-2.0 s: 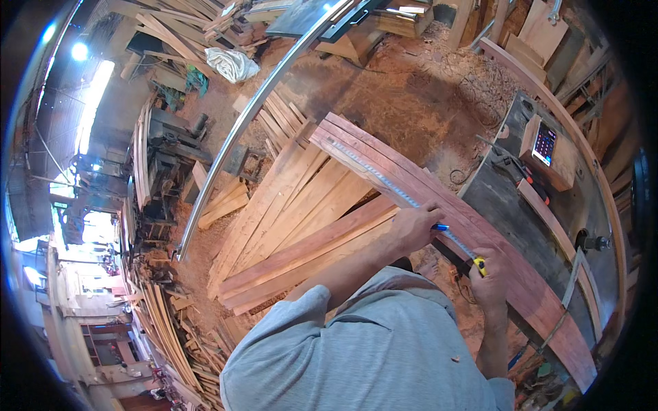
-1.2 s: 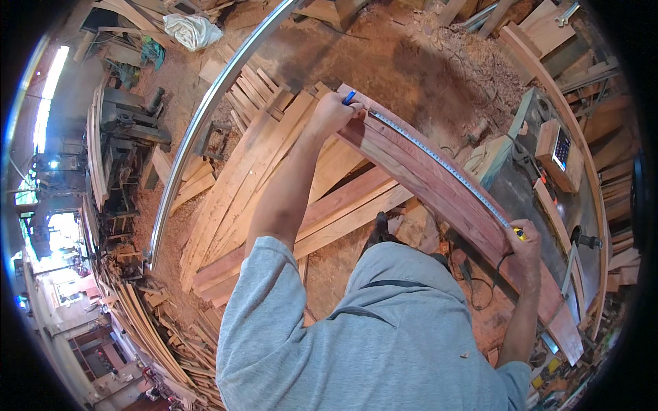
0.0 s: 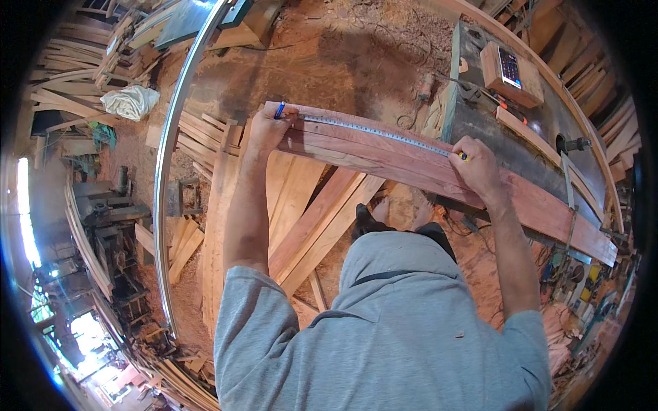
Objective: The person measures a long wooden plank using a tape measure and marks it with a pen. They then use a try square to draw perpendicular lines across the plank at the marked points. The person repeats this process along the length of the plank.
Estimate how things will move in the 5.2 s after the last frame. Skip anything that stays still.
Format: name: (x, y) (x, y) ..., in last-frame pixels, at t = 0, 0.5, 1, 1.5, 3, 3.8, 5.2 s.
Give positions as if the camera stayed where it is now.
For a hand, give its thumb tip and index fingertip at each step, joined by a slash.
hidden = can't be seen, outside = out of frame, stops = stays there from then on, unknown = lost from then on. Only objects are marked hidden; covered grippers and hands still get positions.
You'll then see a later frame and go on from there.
blue pen: (280, 110) (237, 124) (265, 127) (347, 133) (354, 135) (344, 148) (371, 146)
left hand: (293, 116)/(294, 112) (252, 112)/(256, 109) (252, 116)/(280, 119) (367, 136)/(369, 130) (370, 140)/(371, 134) (352, 146)/(357, 131) (385, 148)/(388, 141)

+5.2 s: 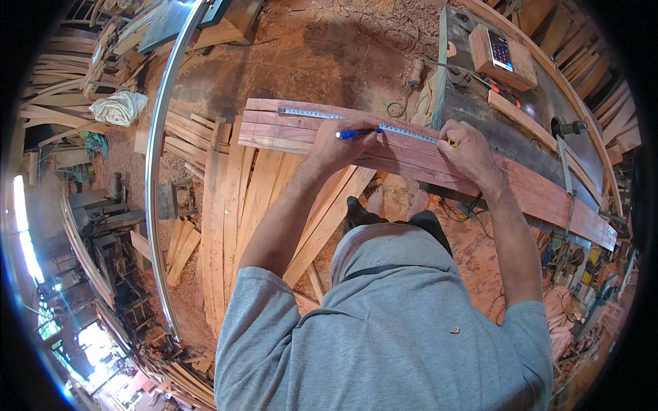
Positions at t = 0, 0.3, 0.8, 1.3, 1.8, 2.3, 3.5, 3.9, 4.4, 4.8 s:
yellow tape measure: (450, 142) (450, 139) (450, 139) (450, 139) (468, 144) (504, 160) (525, 168) (523, 169) (506, 162) (500, 157)
blue pen: (357, 133) (357, 128) (357, 128) (357, 130) (323, 137) (343, 140) (343, 133) (329, 131) (360, 146) (361, 143)
left hand: (371, 134)/(375, 126) (372, 130)/(375, 123) (371, 130)/(373, 124) (371, 132)/(372, 125) (328, 136)/(330, 115) (347, 142)/(351, 118) (353, 125)/(353, 112) (344, 121)/(347, 110) (366, 145)/(369, 124) (365, 146)/(371, 125)
right hand: (442, 143)/(447, 145) (441, 140)/(447, 140) (441, 140)/(447, 140) (442, 140)/(447, 140) (459, 144)/(464, 144) (494, 161)/(498, 162) (518, 171)/(521, 170) (517, 171)/(520, 171) (497, 161)/(501, 160) (490, 157)/(494, 155)

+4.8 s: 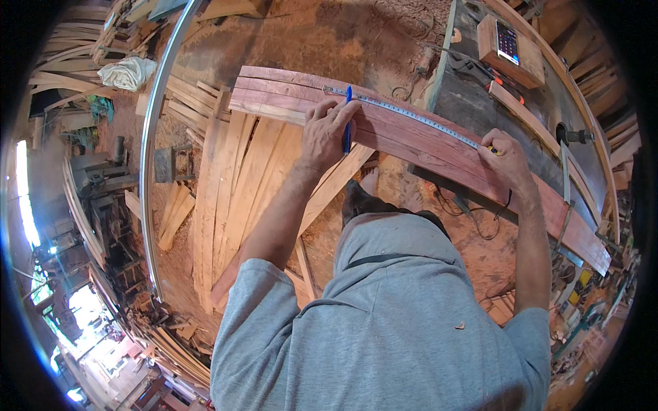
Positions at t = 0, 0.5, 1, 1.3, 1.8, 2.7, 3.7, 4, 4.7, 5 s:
blue pen: (347, 119) (347, 120) (344, 120) (343, 120) (341, 118) (426, 136) (426, 136) (427, 136) (402, 139) (402, 138)
left hand: (352, 123)/(358, 103) (351, 124)/(357, 104) (349, 122)/(354, 103) (348, 121)/(352, 102) (347, 118)/(350, 100) (441, 142)/(444, 134) (441, 144)/(442, 135) (441, 146)/(442, 136) (409, 141)/(420, 125) (409, 140)/(418, 124)
right hand: (483, 150)/(488, 149) (483, 151)/(488, 153) (482, 149)/(487, 149) (487, 154)/(493, 153) (494, 155)/(499, 155) stops

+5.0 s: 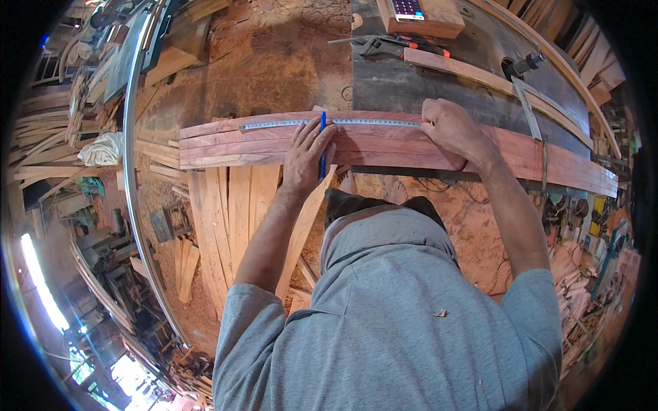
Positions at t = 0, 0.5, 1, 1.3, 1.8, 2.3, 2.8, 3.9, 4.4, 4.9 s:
yellow tape measure: (429, 123) (425, 124) (424, 124) (424, 124) (417, 124) (425, 124) (514, 138) (518, 140) (517, 139) (511, 137)
blue pen: (323, 145) (358, 137) (362, 133) (362, 134) (355, 133) (308, 139) (317, 143) (326, 118) (323, 119) (320, 119)
left hand: (332, 144)/(333, 125) (375, 132)/(376, 123) (378, 133)/(379, 123) (378, 135)/(379, 125) (373, 133)/(374, 126) (321, 133)/(317, 114) (326, 140)/(320, 119) (340, 116)/(333, 100) (340, 116)/(332, 100) (335, 116)/(328, 100)
right hand: (424, 124)/(433, 124) (425, 124)/(430, 120) (424, 125)/(429, 120) (424, 125)/(428, 120) (417, 122)/(421, 121) (423, 122)/(427, 119) (503, 139)/(508, 136) (508, 139)/(513, 137) (509, 138)/(512, 135) (504, 135)/(506, 133)

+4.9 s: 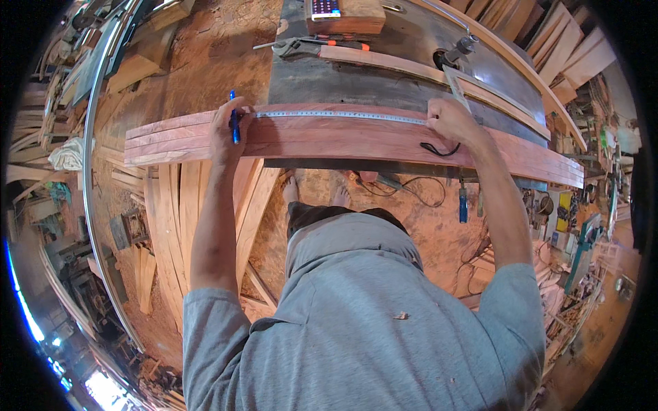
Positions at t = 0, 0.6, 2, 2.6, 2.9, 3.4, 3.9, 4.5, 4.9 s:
blue pen: (234, 118) (300, 130) (352, 121) (351, 120) (347, 124) (341, 138) (339, 137) (342, 131) (367, 121)
left hand: (249, 115)/(241, 100) (319, 116)/(321, 102) (370, 123)/(370, 117) (369, 123)/(369, 116) (367, 123)/(368, 114) (351, 129)/(354, 112) (350, 128)/(353, 112) (362, 120)/(363, 109) (385, 124)/(384, 117)

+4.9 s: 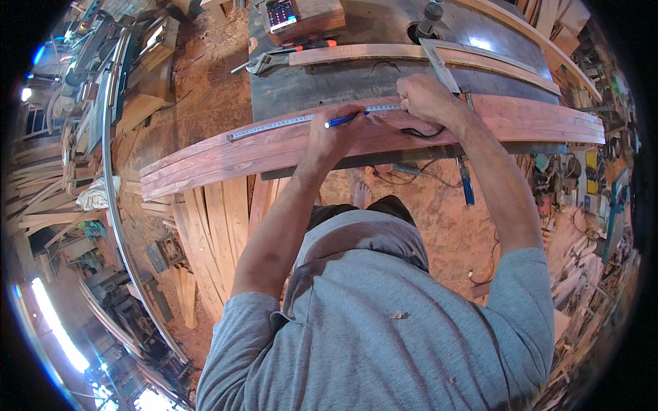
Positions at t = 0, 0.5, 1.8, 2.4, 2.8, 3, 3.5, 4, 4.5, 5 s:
yellow tape measure: (405, 104) (405, 104) (404, 203) (446, 202) (501, 136) (506, 106) (505, 101) (500, 102) (493, 103) (471, 104)
blue pen: (344, 118) (347, 118) (228, 177) (227, 187) (279, 152) (310, 115) (323, 108) (317, 109) stops
left hand: (362, 117)/(361, 110) (364, 118)/(363, 110) (231, 159)/(243, 145) (249, 182)/(250, 187) (301, 151)/(298, 157) (329, 120)/(320, 127) (339, 116)/(324, 122) (334, 115)/(319, 123) stops
right hand: (406, 102)/(408, 99) (406, 102)/(407, 98) (393, 204)/(400, 203) (440, 211)/(444, 207) (493, 144)/(498, 141) (499, 112)/(503, 110) (496, 104)/(502, 103) (492, 105)/(497, 104) (484, 107)/(492, 106) (468, 106)/(474, 106)

